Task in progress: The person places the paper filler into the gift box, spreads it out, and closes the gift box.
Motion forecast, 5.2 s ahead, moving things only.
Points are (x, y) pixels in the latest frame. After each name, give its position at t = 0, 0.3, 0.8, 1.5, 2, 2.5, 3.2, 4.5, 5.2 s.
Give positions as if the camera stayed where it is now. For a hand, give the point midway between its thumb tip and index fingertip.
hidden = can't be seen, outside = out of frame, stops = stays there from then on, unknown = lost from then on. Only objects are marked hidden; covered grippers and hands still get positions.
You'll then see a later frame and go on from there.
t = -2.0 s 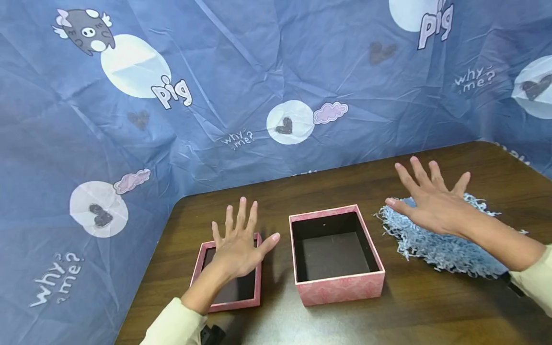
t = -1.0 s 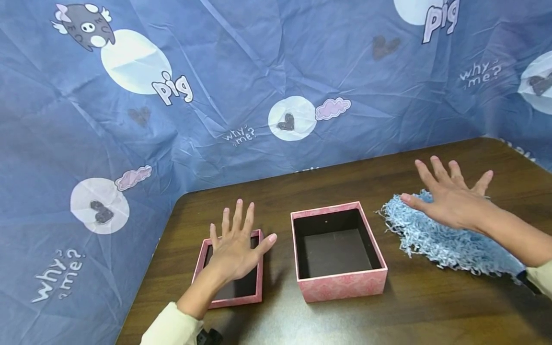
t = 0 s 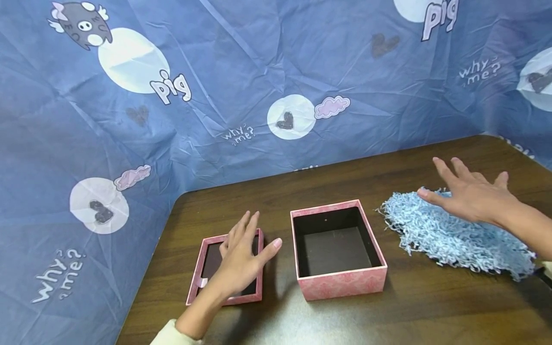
light blue shredded paper filler: (455, 234) (455, 234) (455, 234) (452, 235) (452, 234) (449, 221) (426, 206) (357, 219) (338, 244)
left hand: (267, 222) (272, 225) (287, 234) (299, 246) stops
right hand: (418, 172) (419, 175) (418, 185) (418, 210) (424, 211) (426, 195) (405, 183) (339, 208) (308, 246)

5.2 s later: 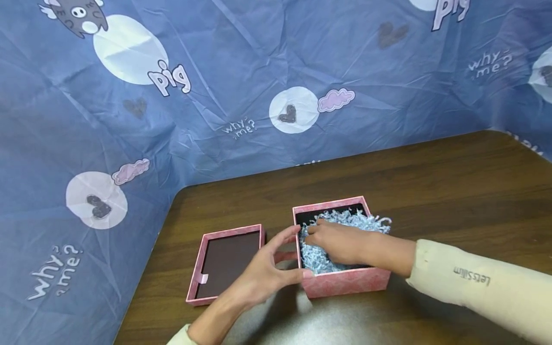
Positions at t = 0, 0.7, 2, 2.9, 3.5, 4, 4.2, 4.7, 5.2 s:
left hand: (302, 244) (302, 244) (301, 244) (301, 244) (283, 237) (247, 235) (232, 234) (212, 235) (202, 243)
right hand: (311, 244) (319, 225) (310, 244) (308, 225) (298, 225) (278, 235) (273, 237) (249, 244) (244, 268)

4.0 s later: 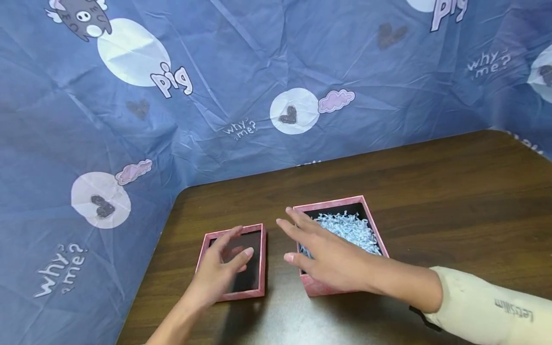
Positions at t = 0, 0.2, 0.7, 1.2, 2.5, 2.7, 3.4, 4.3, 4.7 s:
pink gift box lid with ribbon: (231, 263) (231, 263) (231, 263) (231, 263) (230, 263) (228, 260) (225, 245) (242, 214) (281, 198)
left hand: (249, 234) (233, 233) (213, 235) (204, 242) (208, 258) (207, 257) (203, 247) (216, 224) (249, 209)
right hand: (279, 234) (274, 235) (250, 242) (245, 267) (245, 280) (243, 276) (243, 256) (257, 230) (298, 213)

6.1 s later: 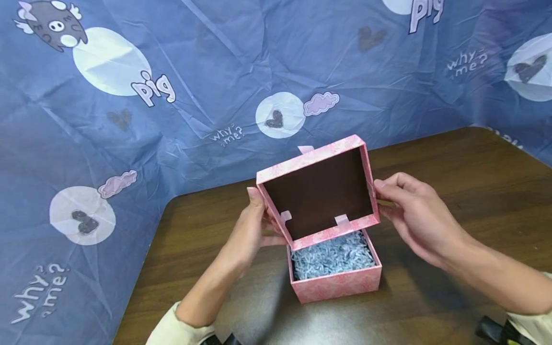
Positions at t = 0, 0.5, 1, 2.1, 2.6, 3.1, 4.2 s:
pink gift box lid with ribbon: (319, 193) (320, 192) (319, 189) (329, 196) (330, 206) (328, 211) (328, 235)
left hand: (268, 200) (269, 191) (266, 192) (271, 206) (274, 221) (276, 232) (283, 253)
right hand: (366, 187) (364, 190) (360, 189) (363, 188) (359, 191) (355, 198) (354, 223)

